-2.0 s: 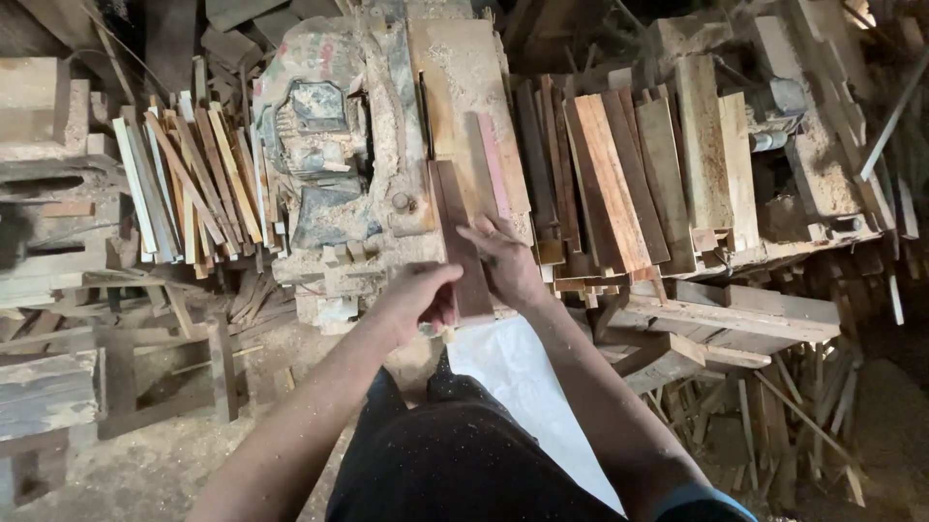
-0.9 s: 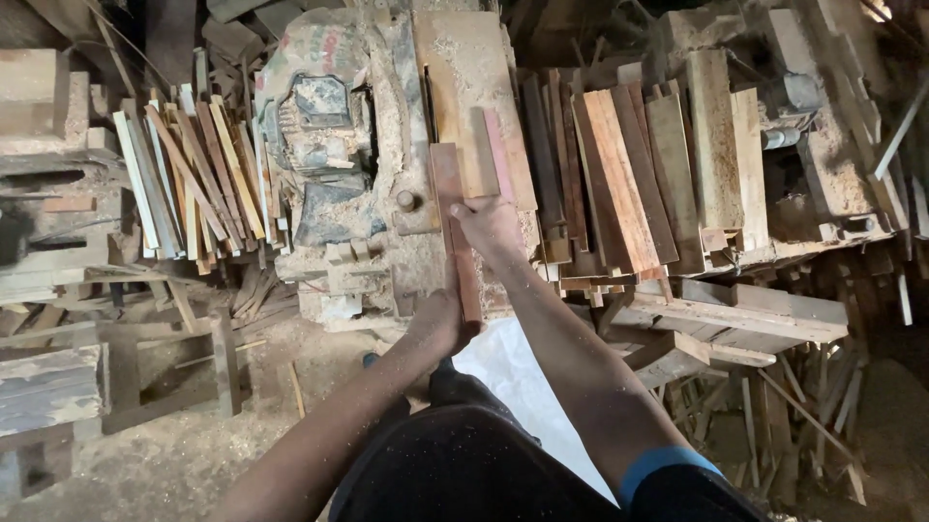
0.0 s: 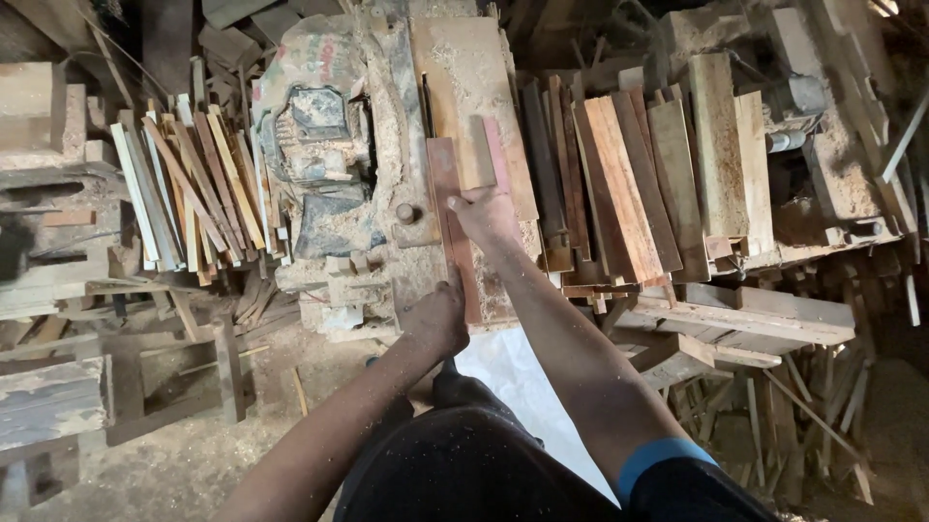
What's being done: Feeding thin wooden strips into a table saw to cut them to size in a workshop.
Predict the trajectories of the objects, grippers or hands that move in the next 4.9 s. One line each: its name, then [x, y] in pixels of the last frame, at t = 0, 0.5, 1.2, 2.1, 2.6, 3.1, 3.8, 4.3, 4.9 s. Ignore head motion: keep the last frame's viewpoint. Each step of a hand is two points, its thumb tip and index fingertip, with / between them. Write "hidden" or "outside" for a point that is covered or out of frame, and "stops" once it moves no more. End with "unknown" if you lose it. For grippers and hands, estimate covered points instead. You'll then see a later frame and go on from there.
reddish-brown wooden board: [453, 229] [451, 202] [444, 170] [494, 233] [523, 206] [536, 199] [455, 254] [452, 243] [450, 222]
left hand: [458, 331]/[447, 267] [454, 294]/[443, 272] [449, 252]/[445, 246] [499, 292]/[485, 280] [518, 251]/[498, 232] [528, 232]/[513, 235] [471, 307]/[457, 290] [483, 345]/[450, 279] [458, 328]/[451, 261]
right hand: [446, 207]/[452, 203] [445, 225]/[456, 216] [440, 194]/[450, 188] [489, 249]/[503, 229] [517, 211]/[521, 209] [533, 209]/[536, 204] [447, 241]/[453, 242] [442, 230]/[446, 229] [446, 207]/[450, 210]

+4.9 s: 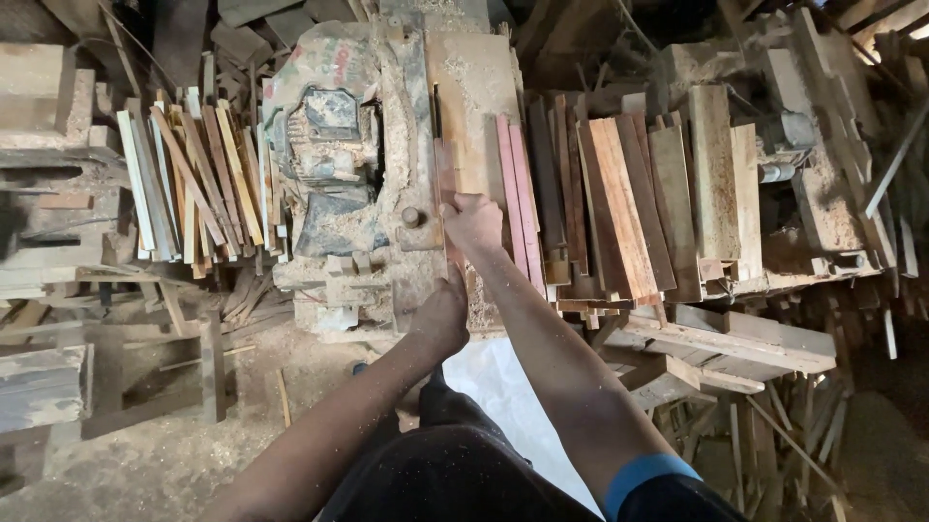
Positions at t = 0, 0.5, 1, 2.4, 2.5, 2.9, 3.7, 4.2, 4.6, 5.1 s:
reddish-brown wooden board: [450, 228] [446, 206] [443, 185] [465, 270] [468, 262] [464, 253] [448, 243] [445, 221] [442, 197] [440, 177]
left hand: [453, 331]/[449, 265] [451, 300]/[446, 248] [458, 279]/[440, 235] [480, 306]/[465, 327] [459, 254]/[464, 297] [483, 310]/[456, 286] [462, 346]/[456, 334] [457, 320]/[450, 305] [461, 289]/[451, 271] [446, 254]/[447, 253]
right hand: [447, 213]/[450, 216] [452, 240]/[449, 237] [449, 222]/[449, 215] [490, 277]/[468, 257] [466, 286]/[464, 241] [460, 231]/[460, 241] [443, 228]/[447, 221] [443, 205]/[446, 200] [447, 227]/[451, 224] [450, 202]/[450, 202]

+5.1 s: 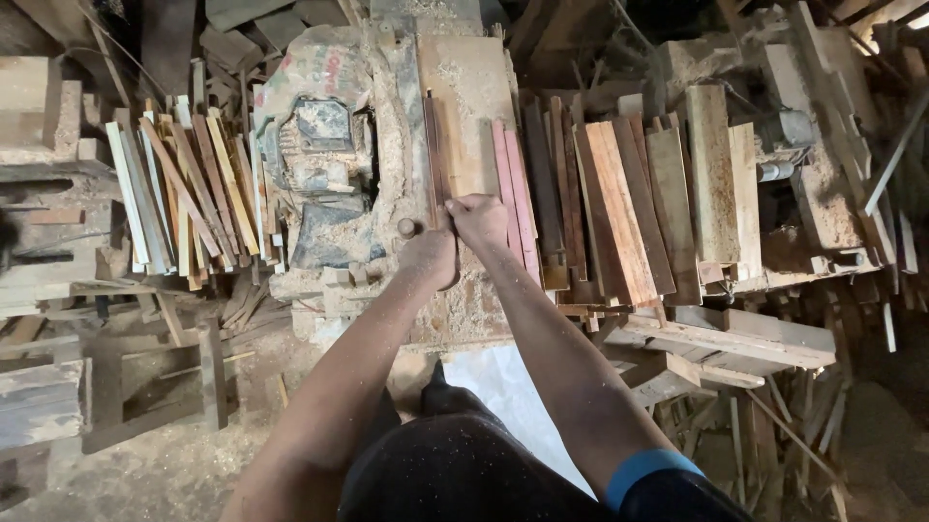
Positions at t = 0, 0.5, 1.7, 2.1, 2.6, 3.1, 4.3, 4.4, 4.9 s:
reddish-brown wooden board: [437, 181] [447, 228] [481, 223] [497, 218] [271, 169] [115, 173] [160, 188] stops
pink wooden strip: [507, 194] [507, 194] [521, 215] [515, 216] [287, 161] [128, 166] [134, 187] stops
left hand: [444, 261]/[445, 260] [462, 326]/[453, 299] [503, 272]/[490, 270] [489, 270]/[486, 275] [302, 245]/[302, 217] [139, 230]/[145, 220] [241, 206]/[252, 184] [307, 203]/[319, 184] [557, 223]/[553, 216]
right hand: [447, 205]/[447, 206] [454, 258]/[455, 261] [513, 272]/[513, 279] [504, 280]/[505, 294] [305, 262]/[305, 245] [146, 235]/[154, 226] [258, 209]/[284, 173] [323, 206]/[349, 165] [567, 229]/[588, 206]

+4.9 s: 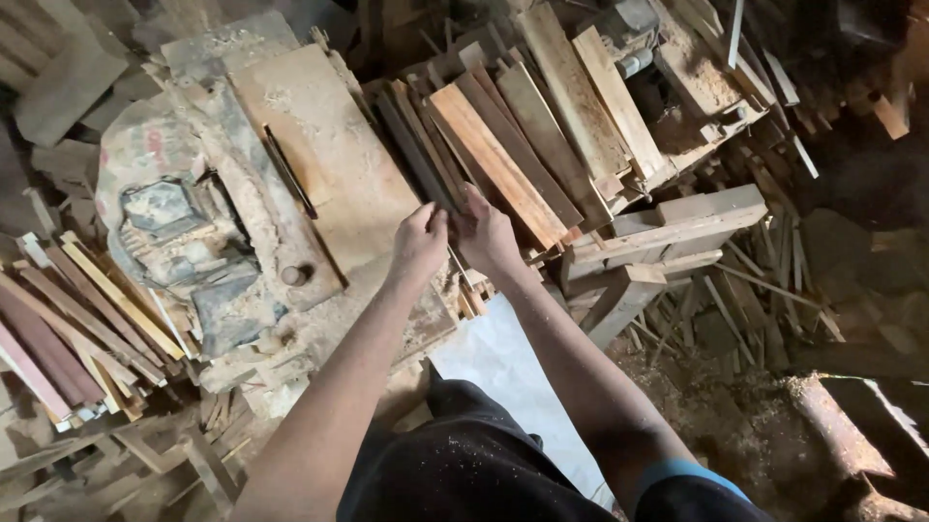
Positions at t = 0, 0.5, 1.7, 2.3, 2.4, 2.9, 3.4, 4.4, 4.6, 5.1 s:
orange wooden plank: [498, 165] [498, 165] [423, 245] [406, 267] [404, 271] [372, 291] [365, 286] [349, 269] [348, 263] [346, 256]
left hand: [440, 211]/[437, 204] [481, 225]/[475, 208] [424, 258]/[423, 247] [402, 286]/[400, 278] [398, 289]/[396, 281] [386, 329]/[389, 326] [388, 326]/[374, 325] [409, 333]/[357, 306] [424, 342]/[351, 298] [394, 344]/[356, 288]
right hand: [450, 214]/[462, 182] [487, 237]/[484, 232] [428, 238]/[447, 230] [379, 268]/[402, 255] [371, 285]/[397, 263] [352, 311]/[375, 289] [338, 306]/[371, 292] [331, 288]/[366, 274] [328, 283]/[361, 269] [320, 273]/[357, 260]

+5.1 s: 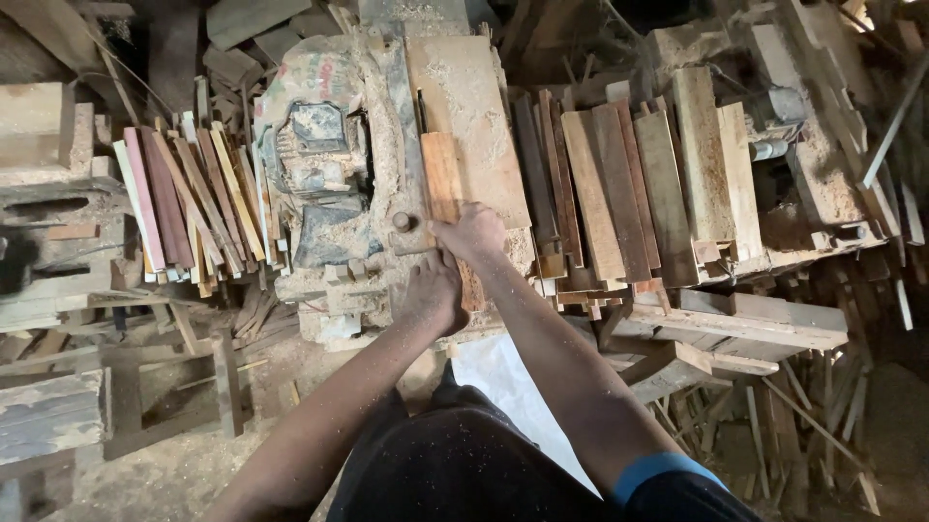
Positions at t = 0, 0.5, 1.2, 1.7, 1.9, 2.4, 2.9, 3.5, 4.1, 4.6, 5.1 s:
orange wooden plank: [451, 220] [450, 209] [446, 189] [444, 178] [445, 174] [443, 165] [444, 160] [437, 142] [454, 229] [461, 258] [473, 213]
left hand: [459, 316]/[445, 252] [457, 303]/[443, 234] [447, 279]/[442, 212] [444, 268]/[441, 214] [444, 266]/[441, 215] [442, 260]/[441, 214] [438, 243]/[439, 222] [434, 226]/[433, 189] [465, 328]/[450, 282] [477, 290]/[464, 295] [465, 289]/[450, 258]
right hand: [425, 226]/[455, 229] [426, 218]/[451, 218] [427, 199]/[448, 205] [423, 183]/[445, 191] [424, 180]/[443, 189] [417, 172]/[447, 179] [422, 186]/[465, 172] [421, 169]/[457, 162] [427, 251]/[466, 249] [494, 267]/[474, 216] [472, 202]/[472, 188]

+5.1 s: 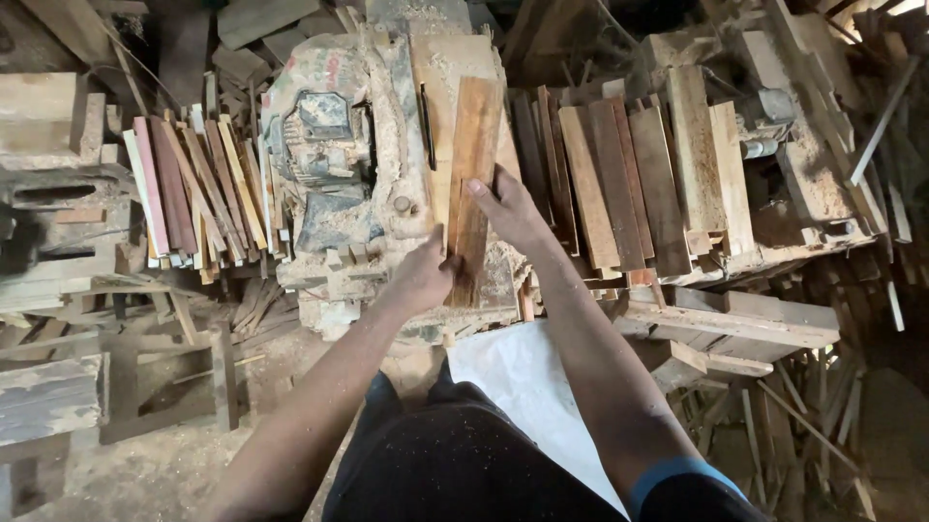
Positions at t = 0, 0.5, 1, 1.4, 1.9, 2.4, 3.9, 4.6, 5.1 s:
orange wooden plank: [472, 191] [458, 247] [454, 240] [453, 233] [451, 225] [448, 211] [442, 165] [441, 169] [477, 230]
left hand: [463, 266]/[449, 237] [457, 305]/[445, 293] [472, 340]/[449, 273] [453, 331]/[445, 269] [455, 322]/[446, 263] [454, 303]/[445, 249] [432, 246]/[440, 202] [457, 255]/[449, 212] [474, 295]/[474, 286]
right hand: [470, 179]/[470, 169] [422, 245]/[459, 238] [427, 236]/[458, 231] [426, 230]/[457, 228] [423, 222]/[455, 219] [423, 208]/[454, 207] [428, 184]/[441, 195] [425, 187]/[438, 196] [476, 239]/[487, 235]

